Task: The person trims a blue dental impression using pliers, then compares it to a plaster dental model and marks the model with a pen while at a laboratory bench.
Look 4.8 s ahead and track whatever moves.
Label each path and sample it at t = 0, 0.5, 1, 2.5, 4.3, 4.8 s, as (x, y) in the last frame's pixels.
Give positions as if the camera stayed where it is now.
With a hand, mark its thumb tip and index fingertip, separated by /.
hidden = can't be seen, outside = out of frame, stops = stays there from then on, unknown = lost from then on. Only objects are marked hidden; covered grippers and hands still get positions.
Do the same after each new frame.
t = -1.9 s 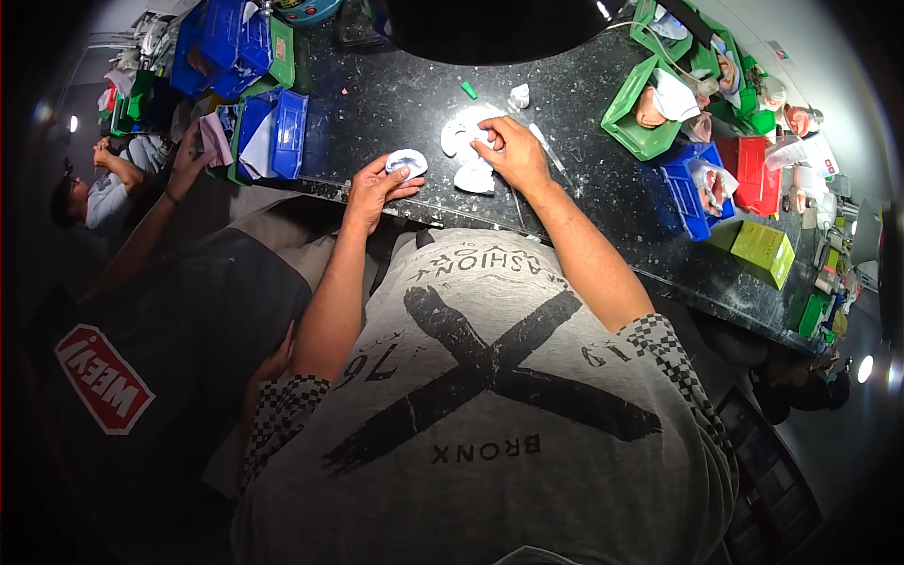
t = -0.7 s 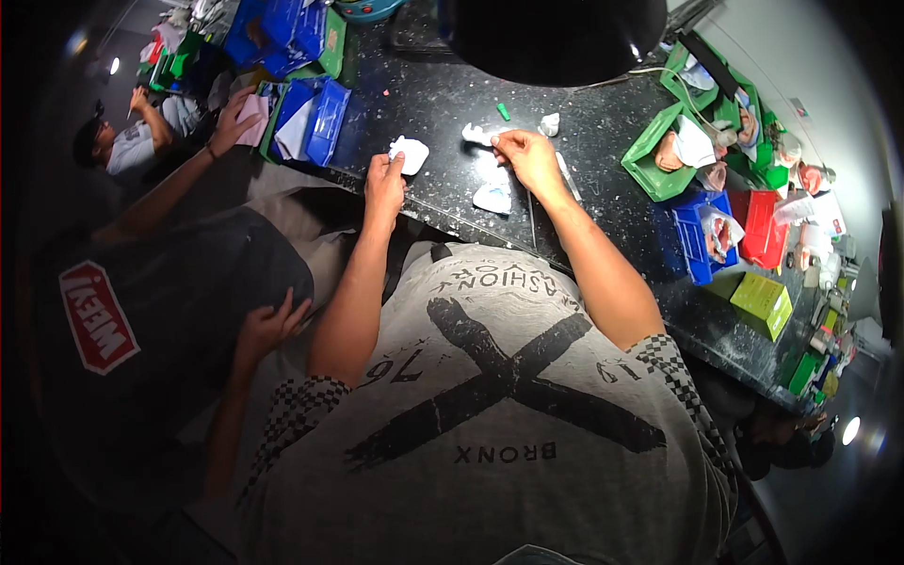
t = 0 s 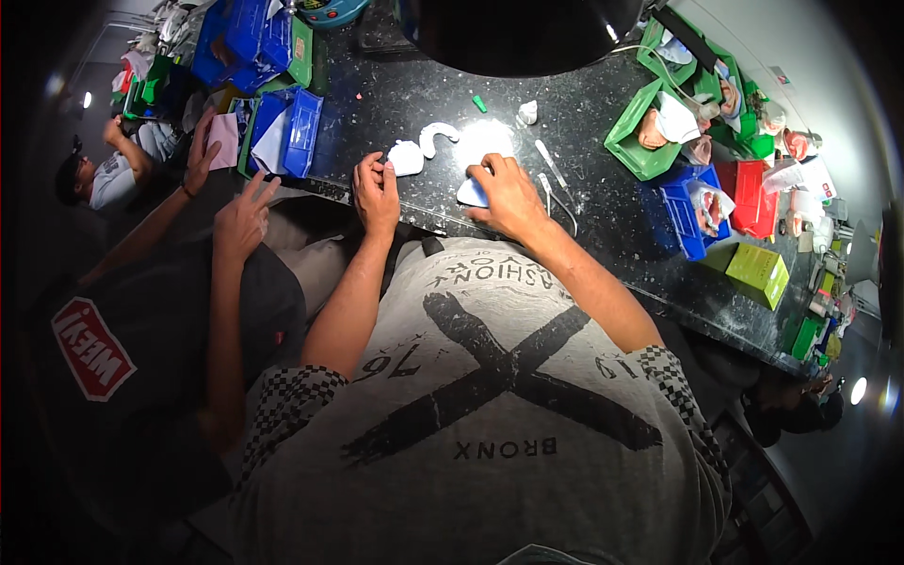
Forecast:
blue and white plaster dental model: (473, 192) (499, 167) (488, 155) (485, 172) hidden (484, 173)
right hand: (468, 207)/(472, 166) (524, 146)/(462, 144) (489, 152)/(478, 133) (482, 191)/(487, 149) unknown

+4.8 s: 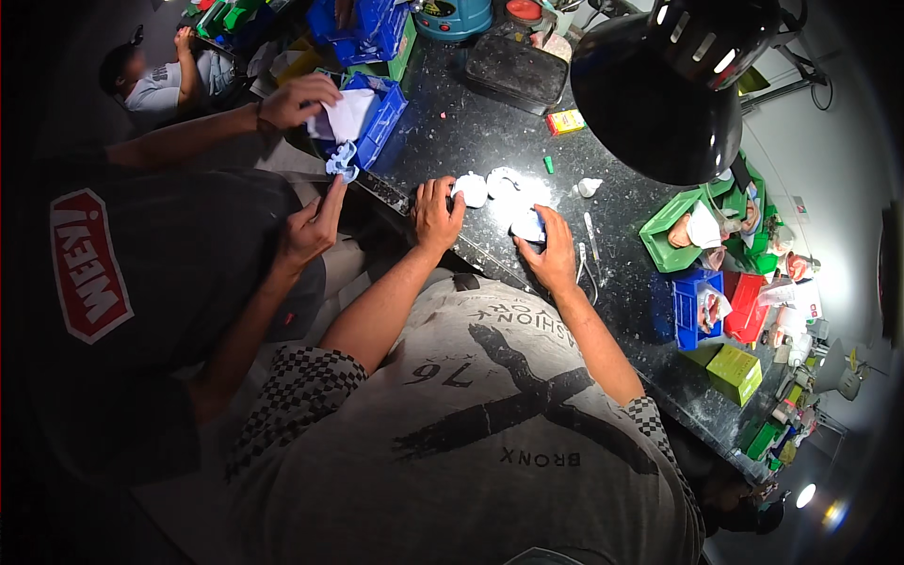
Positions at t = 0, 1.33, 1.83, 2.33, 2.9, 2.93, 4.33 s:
blue and white plaster dental model: (528, 226) (525, 228) (525, 228) (525, 228) (529, 211) (532, 207) (517, 194)
right hand: (521, 240)/(540, 207) (719, 532)/(759, 540) unknown

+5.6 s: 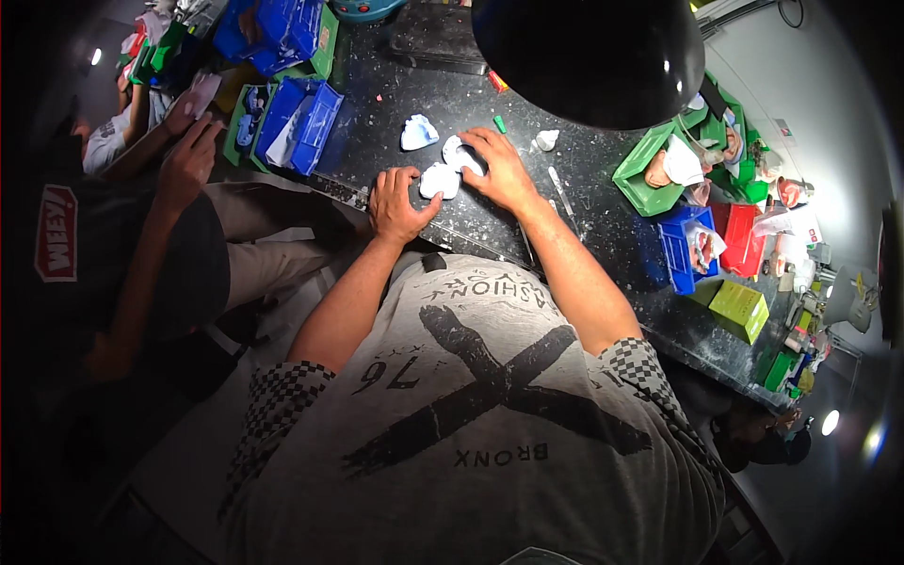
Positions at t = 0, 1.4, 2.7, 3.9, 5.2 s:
rounded white plaster dental model: (439, 181) (439, 181) (427, 187) (422, 178) (412, 181)
horseshoe-shaped white plaster dental model: (459, 153) (464, 169) (489, 155) (489, 156) (461, 178)
left hand: (438, 194)/(417, 175) (424, 181)/(413, 165) (392, 179)/(445, 168) (392, 173)/(443, 164) (354, 172)/(359, 167)
right hand: (466, 168)/(462, 133) (460, 185)/(460, 153) (510, 153)/(470, 151) (509, 153)/(472, 152) (513, 264)/(479, 258)

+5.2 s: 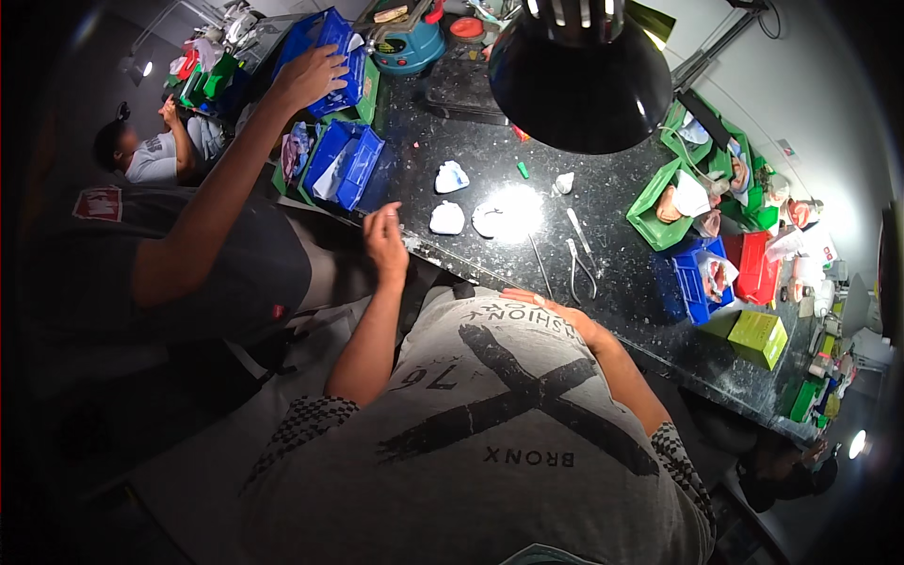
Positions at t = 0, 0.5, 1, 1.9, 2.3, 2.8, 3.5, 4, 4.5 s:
pink paper slip: (292, 153) (292, 153) (290, 152) (285, 152) (285, 149) (279, 151) (273, 155) (244, 169) (229, 196)
left hand: (393, 211)/(397, 207) (292, 216)/(295, 214) (279, 187)/(269, 187) (294, 168)/(285, 161) (299, 163)/(291, 152) (308, 156)/(290, 146) (291, 165)/(284, 161) (258, 185)/(256, 186) (244, 211)/(244, 207)
right hand: (536, 296)/(506, 293) (510, 285)/(493, 278) (479, 259)/(474, 237) (458, 233)/(455, 231) (446, 240)/(443, 238) (456, 242)/(453, 239) (349, 195)/(355, 185) (304, 215)/(269, 178) (322, 240)/(297, 203)

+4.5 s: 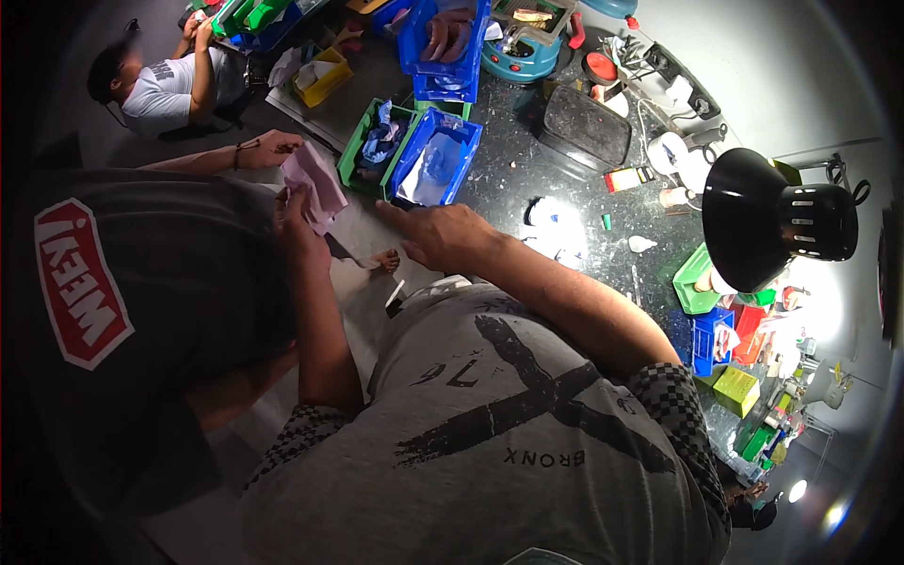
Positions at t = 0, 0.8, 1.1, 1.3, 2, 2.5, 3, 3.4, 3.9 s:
pink paper slip: (314, 184) (304, 216) (304, 230) (287, 231) (267, 186) (228, 101) stops
horseshoe-shaped blue dental impression: hidden hidden hidden hidden hidden (379, 149) (321, 168) (318, 255) (338, 239)
left hand: (301, 188)/(299, 181) (286, 208)/(307, 207) (292, 224)/(295, 216) (275, 227)/(278, 217) (240, 186)/(244, 176) (368, 173)/(372, 147) (314, 188)/(312, 166) (297, 268)/(303, 251) (305, 250)/(333, 197)
right hand: (409, 250)/(382, 199) (412, 225)/(417, 213) (380, 180)/(388, 162) (371, 177)/(379, 162) (547, 297)/(541, 291) (556, 286)/(551, 279) (467, 226)/(464, 216) (370, 174)/(379, 163) (385, 151)/(386, 141)

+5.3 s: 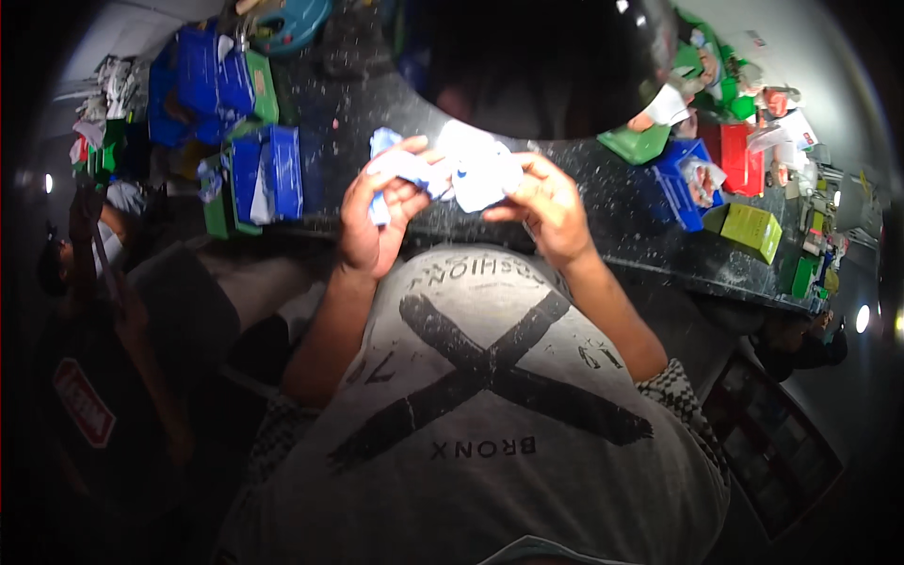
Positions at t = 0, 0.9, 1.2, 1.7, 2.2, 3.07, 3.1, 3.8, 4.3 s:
horseshoe-shaped blue dental impression: (400, 175) (412, 217) (418, 220) (429, 209) (436, 204) (421, 200) (419, 200) (430, 203) (420, 207)
small blue dental cast block: (480, 178) (487, 223) stops
metal pliers: (558, 203) (558, 203) (558, 203) (553, 201) (570, 209) (538, 237) (537, 237) (477, 206) (490, 218)
left hand: (383, 167)/(417, 143) (370, 204)/(419, 187) (376, 207)/(421, 187) (378, 197)/(445, 169) (408, 199)/(443, 160) (381, 203)/(434, 157) (380, 203)/(432, 157) (378, 191)/(433, 168) (370, 188)/(433, 173)
right hand: (512, 181)/(498, 163) (501, 204)/(487, 194) (490, 209)/(492, 191) (558, 222)/(575, 204) (562, 217)/(584, 215) (550, 255)/(513, 207) (544, 255)/(511, 210) (481, 208)/(469, 178) (483, 217)/(476, 185)

